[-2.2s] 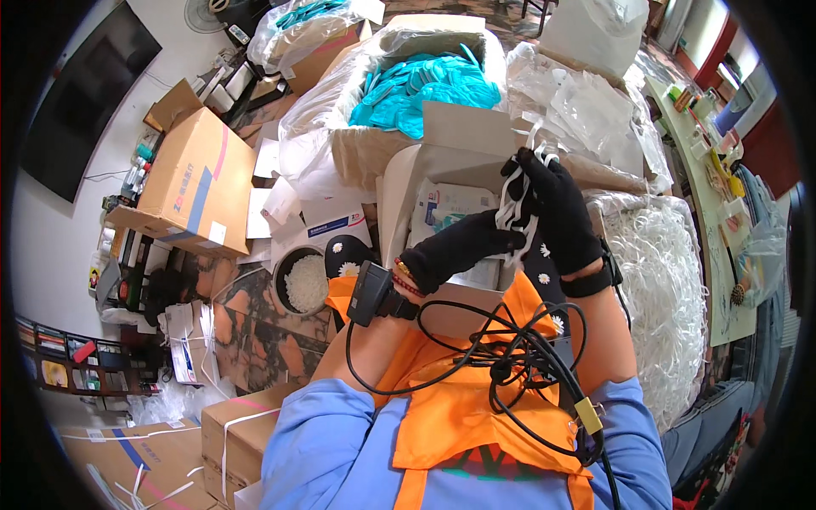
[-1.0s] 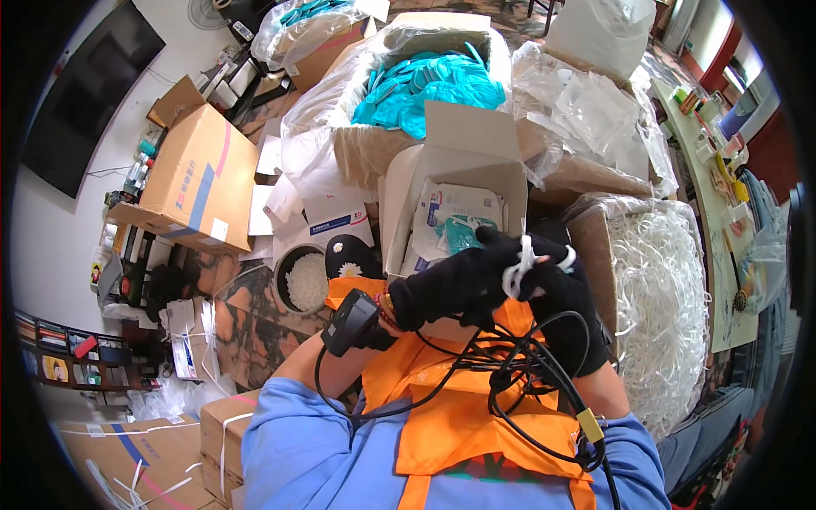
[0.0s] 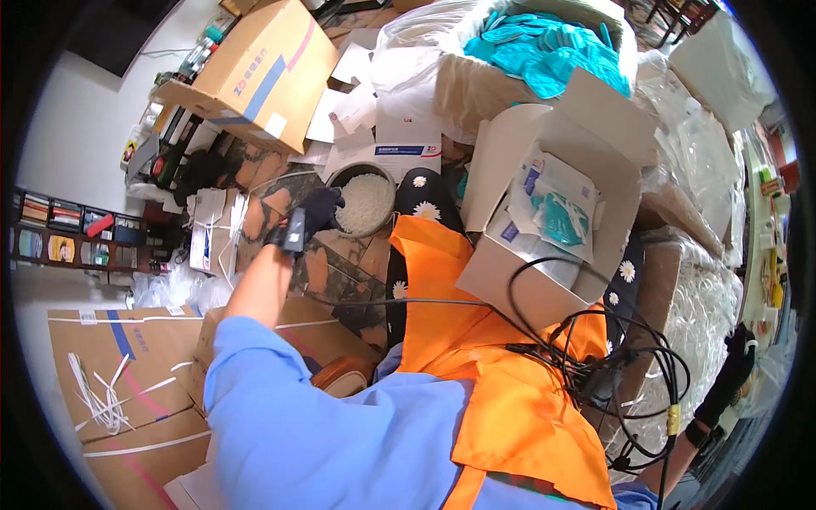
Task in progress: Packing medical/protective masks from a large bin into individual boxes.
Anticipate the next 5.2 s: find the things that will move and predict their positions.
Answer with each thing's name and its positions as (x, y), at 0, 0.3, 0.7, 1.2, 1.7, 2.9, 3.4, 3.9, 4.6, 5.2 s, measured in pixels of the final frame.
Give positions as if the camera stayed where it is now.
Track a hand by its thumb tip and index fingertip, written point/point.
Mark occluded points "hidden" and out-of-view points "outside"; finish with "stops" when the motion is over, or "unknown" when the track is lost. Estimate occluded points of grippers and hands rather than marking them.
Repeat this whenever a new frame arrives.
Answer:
white printed mask pouch: (556, 204) (556, 204) (556, 204) (558, 192) (575, 195) (611, 193) (623, 196) (610, 203) (614, 209) (700, 178)
teal folded masks: (560, 219) (560, 219) (560, 219) (550, 210) (581, 205) (591, 241) (592, 257) (593, 230) (587, 234) (570, 227)
left hand: (348, 199)/(349, 198) (324, 197)/(328, 193) (383, 132)/(391, 135) (523, 206)/(527, 197) (560, 187)/(556, 181) (565, 231)/(570, 200) (570, 242)/(577, 216) (573, 219)/(575, 186) (572, 216)/(573, 180) (549, 193)/(552, 188)
right hand: (745, 342)/(752, 330) (732, 372)/(744, 369) (745, 356)/(753, 350) (564, 241)/(566, 206) (602, 213)/(609, 197) (652, 214)/(646, 208) (671, 225)/(668, 218) (638, 221)/(638, 212) (643, 224)/(645, 210) (739, 220)/(737, 211)

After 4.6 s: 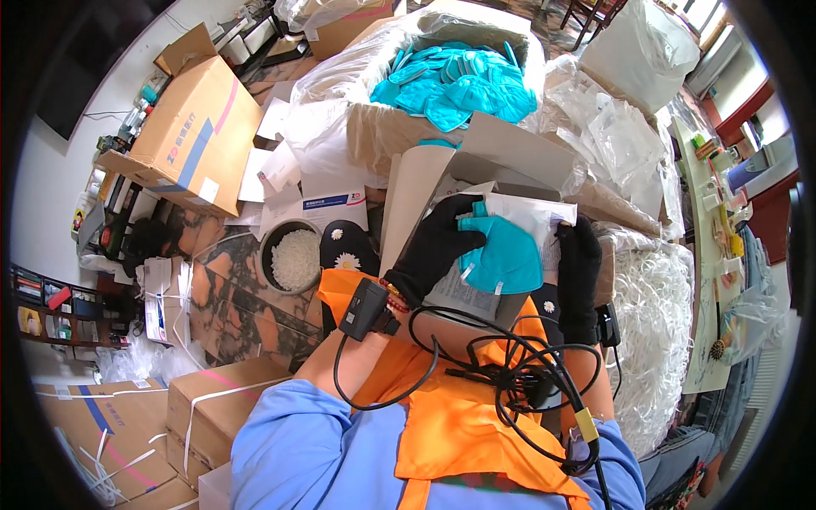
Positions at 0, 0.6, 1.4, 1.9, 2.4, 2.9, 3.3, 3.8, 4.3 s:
white printed mask pouch: (528, 223) (618, 169) (622, 150) stops
teal folded masks: (501, 254) (482, 251) (495, 251) (531, 221) (496, 230) (501, 253) (517, 265) (502, 240) (526, 255)
second bunch of white elastic straps: hidden hidden hidden (519, 267) (510, 269) (501, 271) (528, 287) (509, 231) (520, 235)
left hand: (482, 240)/(480, 206) (457, 223)/(460, 218) (493, 223)/(480, 210) (483, 228)/(484, 230) (483, 244)/(489, 237) (452, 198)/(455, 218) (445, 206)/(430, 235) (497, 242)/(506, 258) (502, 259)/(512, 269)
right hand: (560, 230)/(561, 216) (666, 196)/(663, 188) (500, 252)/(511, 225) (547, 229)/(538, 209) (517, 250)/(529, 199) (524, 229)/(520, 225) (548, 242)/(531, 243) (524, 234)/(522, 230) (537, 205)/(527, 222)

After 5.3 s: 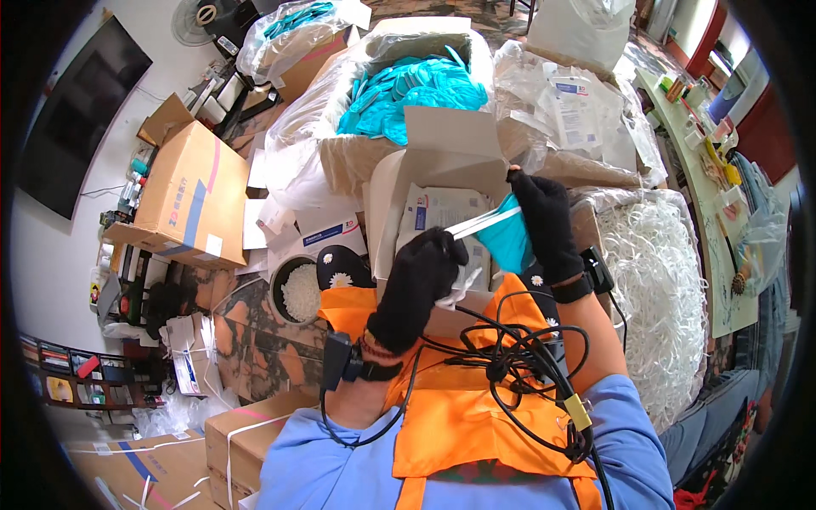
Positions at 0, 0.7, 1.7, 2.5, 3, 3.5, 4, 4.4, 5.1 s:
teal folded masks: (505, 235) (466, 207) (431, 201) (460, 238) (488, 252) (461, 274) (441, 265) (467, 273) (410, 213)
second bunch of white elastic straps: (481, 223) (465, 201) (443, 245) (467, 264) (449, 255) (471, 240) (472, 249) (482, 218) (418, 261)
left hand: (453, 263)/(456, 265) (417, 210)/(402, 207) (436, 215)/(439, 226) (474, 260)/(473, 250) (490, 277)/(482, 272) (452, 244)/(451, 229) (433, 231)/(433, 215) (454, 210)/(451, 216) (391, 169)/(392, 181)
right hand: (507, 179)/(502, 197) (493, 217)/(492, 201) (449, 264)/(443, 260) (519, 196)/(516, 205) (600, 149)/(593, 157) (470, 251)/(459, 232) (483, 273)/(483, 267) (506, 211)/(497, 226) (414, 376)/(442, 371)

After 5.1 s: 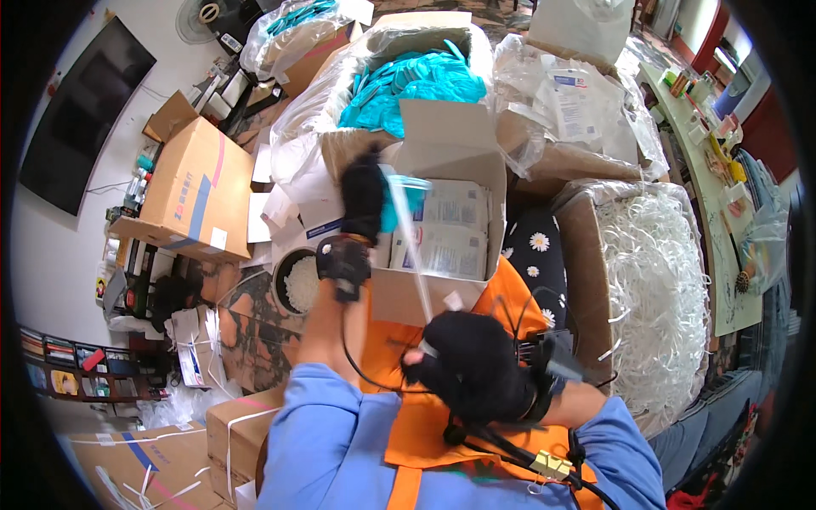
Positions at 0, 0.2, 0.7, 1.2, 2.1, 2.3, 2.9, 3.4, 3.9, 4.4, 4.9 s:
teal folded masks: (403, 201) (410, 221) (407, 251) (433, 216) (471, 64) stops
second bunch of white elastic straps: (411, 249) (456, 224) (443, 249) (429, 248) (497, 212) (495, 212) (497, 215) (489, 203) (489, 222) (502, 221) (471, 196)
left hand: (387, 160)/(388, 172) (400, 163)/(407, 165) (427, 191)/(425, 194) (425, 181)/(422, 187) (463, 189)/(488, 193) (498, 248)/(503, 219) (477, 239)/(485, 234) (429, 223)/(439, 231) (480, 225)/(483, 217) (479, 252)/(483, 223) (425, 206)/(430, 204)
right hand: (401, 359)/(431, 356) (492, 198)/(486, 208) (435, 246)/(431, 260) (437, 259)/(436, 246) (505, 174)/(487, 166) (514, 166)/(495, 160) (511, 167)/(497, 162) (572, 159)/(563, 137) (525, 155)/(500, 153) (531, 158)/(513, 156) (577, 160)/(554, 154)

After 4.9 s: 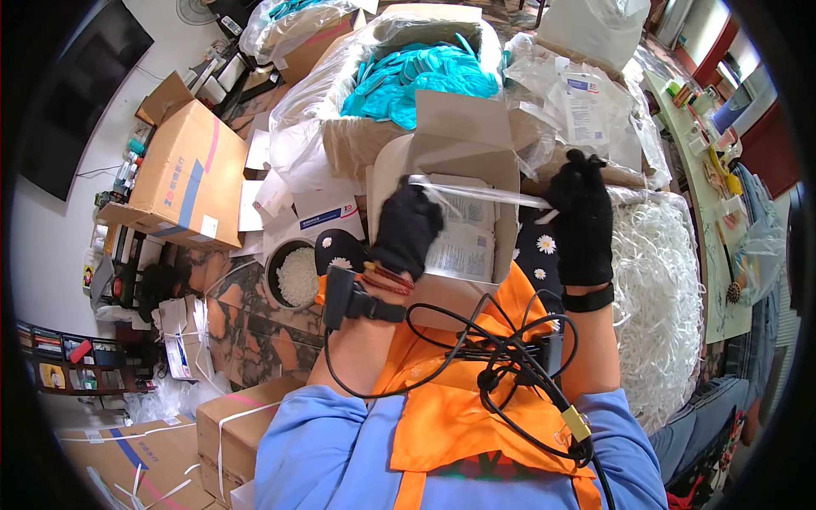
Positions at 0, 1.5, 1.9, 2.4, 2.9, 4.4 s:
second bunch of white elastic straps: (483, 194) (447, 223) (466, 206) (475, 231) (477, 255) (483, 236)
left hand: (432, 202)/(437, 200) (448, 205)/(457, 200) (469, 201)/(464, 193) (456, 200)/(473, 187) (459, 223)/(460, 204) (462, 210)/(480, 225)
right hand: (594, 164)/(571, 156) (492, 210)/(494, 170) (477, 225)/(508, 138) (469, 209)/(461, 216) (488, 196)/(477, 195) (484, 208)/(474, 195)

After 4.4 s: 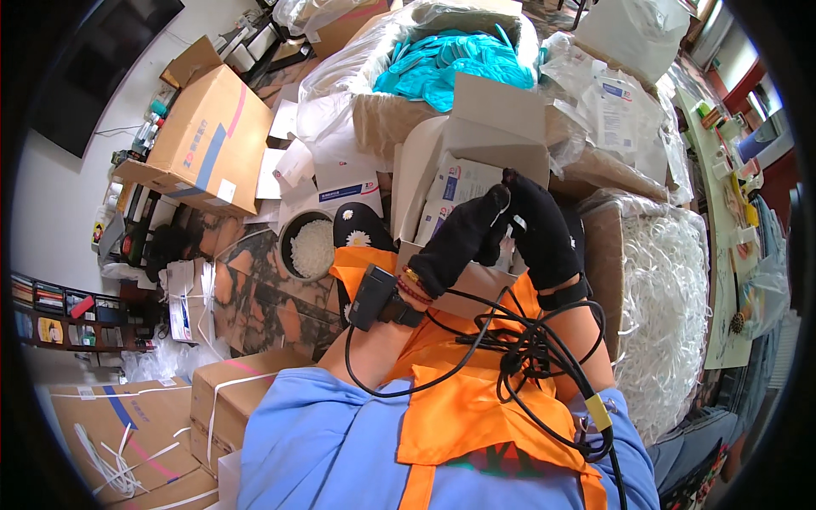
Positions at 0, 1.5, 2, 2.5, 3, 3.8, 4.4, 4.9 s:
second bunch of white elastic straps: (511, 224) (506, 211) (517, 204) (527, 197) (576, 188) (569, 184) (523, 216) (520, 238)
left hand: (494, 195)/(509, 213) (499, 209)/(504, 201) (513, 223)/(521, 184) (506, 222)/(508, 237) (487, 194)/(505, 192) (520, 243)/(516, 212) (515, 231)/(517, 221) (499, 231)/(505, 227)
right hand: (517, 196)/(507, 183) (516, 166)/(504, 175) (525, 178)/(515, 169) (541, 170)/(539, 149) (614, 147)/(609, 126) (622, 115)/(609, 120) (521, 219)/(513, 186) (538, 214)/(526, 218)

